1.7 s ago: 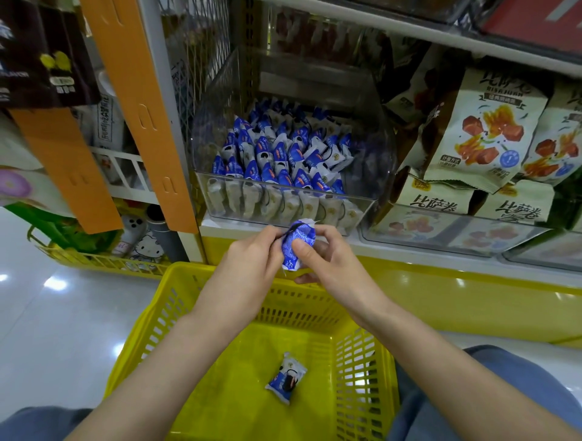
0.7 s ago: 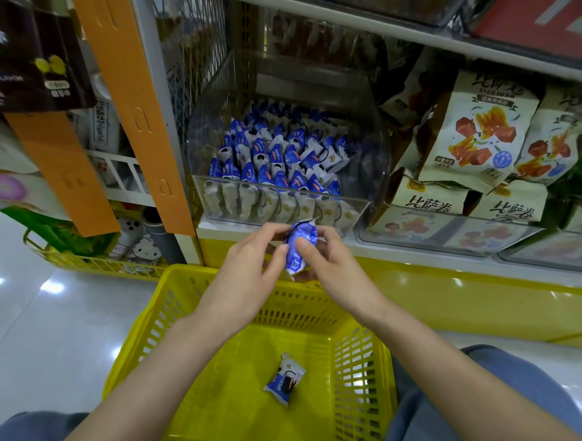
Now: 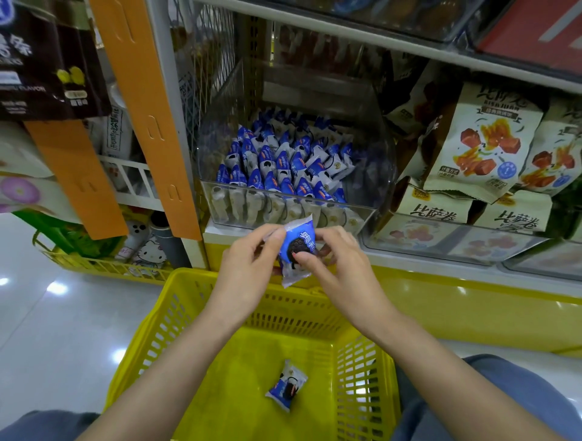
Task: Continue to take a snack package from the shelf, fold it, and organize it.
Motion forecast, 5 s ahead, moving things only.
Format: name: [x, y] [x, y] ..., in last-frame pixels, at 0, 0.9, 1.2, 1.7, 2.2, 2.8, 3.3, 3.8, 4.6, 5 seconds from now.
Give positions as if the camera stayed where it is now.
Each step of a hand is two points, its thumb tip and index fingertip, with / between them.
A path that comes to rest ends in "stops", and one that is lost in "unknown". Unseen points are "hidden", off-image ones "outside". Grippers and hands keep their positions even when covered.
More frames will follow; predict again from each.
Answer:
blue and white cookie packet: [297, 249] [336, 144] [340, 159] hidden hidden hidden hidden hidden hidden hidden
blue and white cookie packet: hidden hidden hidden hidden hidden [254, 119] [271, 166] [283, 264] [292, 248] [279, 267]
left hand: [281, 226]/[300, 233] [263, 187]/[269, 188] [263, 190]/[270, 190] [259, 186]/[268, 186] [250, 190]/[254, 191] [250, 189]/[257, 192] [245, 173]/[244, 165] [286, 267]/[285, 241] [288, 257]/[285, 247] [263, 237]/[271, 247]
right hand: [292, 253]/[296, 238] [339, 141]/[344, 128] [345, 168]/[345, 165] [327, 165]/[327, 179] [248, 122]/[246, 119] [259, 89]/[257, 105] [287, 132]/[281, 140] [285, 237]/[281, 245] [315, 229]/[309, 233] [272, 297]/[277, 260]

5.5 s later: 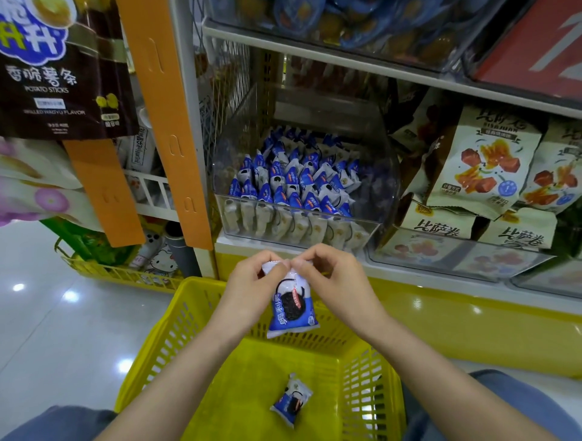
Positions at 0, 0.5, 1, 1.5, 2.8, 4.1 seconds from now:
blue and white cookie packet: [291, 301] [286, 292] [301, 266] [287, 264] [288, 283] [292, 259]
left hand: [288, 259]/[287, 276] [285, 250]/[291, 269] [313, 282]/[305, 242] [293, 252]/[287, 237] [294, 271]/[293, 268] [281, 247]/[291, 239]
right hand: [289, 259]/[290, 266] [290, 266]/[290, 267] [315, 241]/[311, 252] [292, 258]/[286, 247] [293, 267]/[293, 264] [275, 282]/[299, 226]

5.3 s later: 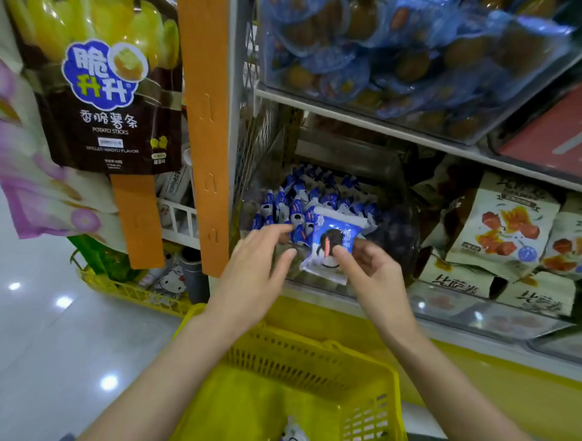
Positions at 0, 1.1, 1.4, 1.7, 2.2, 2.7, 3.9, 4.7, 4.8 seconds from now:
blue and white cookie packet: [333, 243] [282, 192] [283, 193] [283, 193] hidden hidden hidden hidden hidden
blue and white cookie packet: hidden hidden hidden hidden [307, 229] [307, 310] [305, 293] [308, 338] [307, 337]
left hand: [295, 248]/[297, 223] [286, 235]/[281, 246] [286, 234]/[281, 246] [286, 236]/[282, 247] [277, 233]/[285, 227] [312, 300]/[313, 293] [278, 277]/[285, 282] [305, 298]/[310, 307] [303, 296]/[308, 311]
right hand: [333, 247]/[334, 243] [280, 189]/[282, 190] [297, 186]/[307, 187] [296, 185]/[305, 188] [316, 228]/[317, 215] [313, 296]/[308, 295] [314, 321]/[317, 312] [312, 304]/[313, 310] [307, 309]/[309, 315]

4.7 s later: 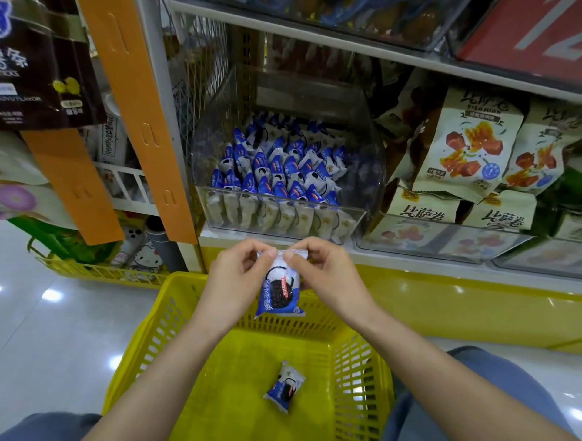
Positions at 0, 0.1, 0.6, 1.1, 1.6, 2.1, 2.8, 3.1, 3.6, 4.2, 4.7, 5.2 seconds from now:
blue and white cookie packet: [281, 286] [279, 285] [278, 234] [286, 243] [289, 245] [285, 252] [275, 268] [281, 263] [280, 274] [280, 244] [284, 270] [269, 234]
left hand: [274, 247]/[279, 256] [271, 247]/[278, 259] [260, 227]/[278, 242] [273, 240]/[290, 233] [283, 249]/[277, 229] [267, 255]/[281, 232] [262, 239]/[267, 259] [272, 244]/[280, 242] [270, 238]/[277, 252] [257, 232]/[263, 238] [274, 245]/[277, 250] [259, 222]/[259, 215]
right hand: [282, 253]/[283, 258] [276, 258]/[279, 263] [295, 243]/[294, 240] [293, 237]/[281, 237] [287, 240]/[284, 238] [278, 253]/[285, 239] [265, 276]/[278, 253] [265, 271]/[289, 231] [284, 245]/[288, 251] [296, 260]/[297, 261] [279, 250]/[284, 253] [285, 245]/[288, 237]

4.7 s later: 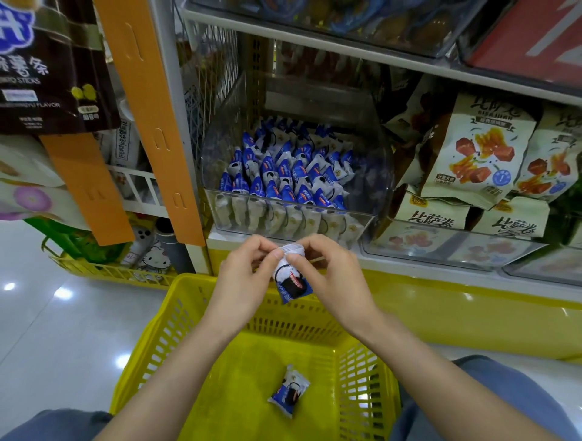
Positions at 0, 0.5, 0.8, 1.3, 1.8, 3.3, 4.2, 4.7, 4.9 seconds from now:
blue and white cookie packet: [291, 274] [276, 237] [252, 214] [218, 178] [211, 177] [244, 168] [271, 144] [261, 143] [263, 140]
blue and white cookie packet: hidden hidden hidden hidden [274, 130] [215, 197] [190, 190] [207, 192] [215, 197]
left hand: [281, 248]/[284, 254] [266, 226]/[267, 218] [258, 215]/[255, 200] [224, 178]/[214, 160] [209, 169]/[208, 155] [231, 192]/[215, 169] [195, 178]/[189, 162] [218, 184]/[213, 169] [220, 184]/[219, 172]
right hand: [285, 253]/[291, 256] [292, 249]/[295, 241] [267, 232]/[273, 223] [283, 135]/[291, 143] [279, 126]/[286, 127] [234, 176]/[234, 168] [269, 146]/[280, 136] [257, 147]/[269, 142] [259, 130]/[268, 130]

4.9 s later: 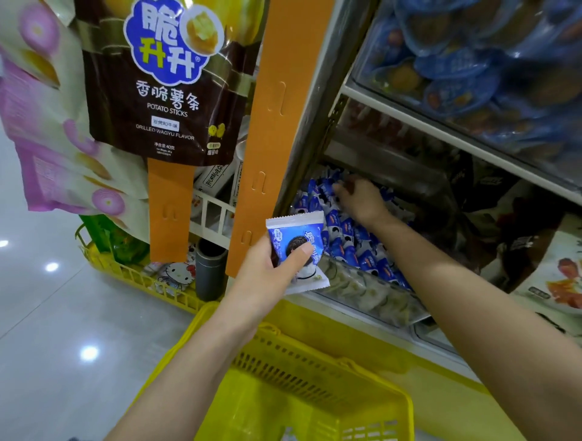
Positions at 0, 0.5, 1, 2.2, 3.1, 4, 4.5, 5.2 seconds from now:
blue and white cookie packet: [298, 252] [336, 310] [340, 357] [344, 348] [350, 306] [361, 312] [353, 315] [340, 337]
left hand: [309, 242]/[307, 227] [349, 306]/[344, 282] [348, 313]/[347, 326] [346, 317]/[348, 314] [334, 293]/[345, 308] [365, 330]/[358, 297] [339, 318]/[350, 299] [339, 315]/[330, 323]
right hand: [333, 183]/[339, 184] [348, 280]/[344, 294] [355, 327]/[354, 328] [354, 318]/[352, 317] [361, 325]/[363, 323] [365, 306]/[359, 311] [355, 315]/[353, 291] [337, 331]/[337, 306]

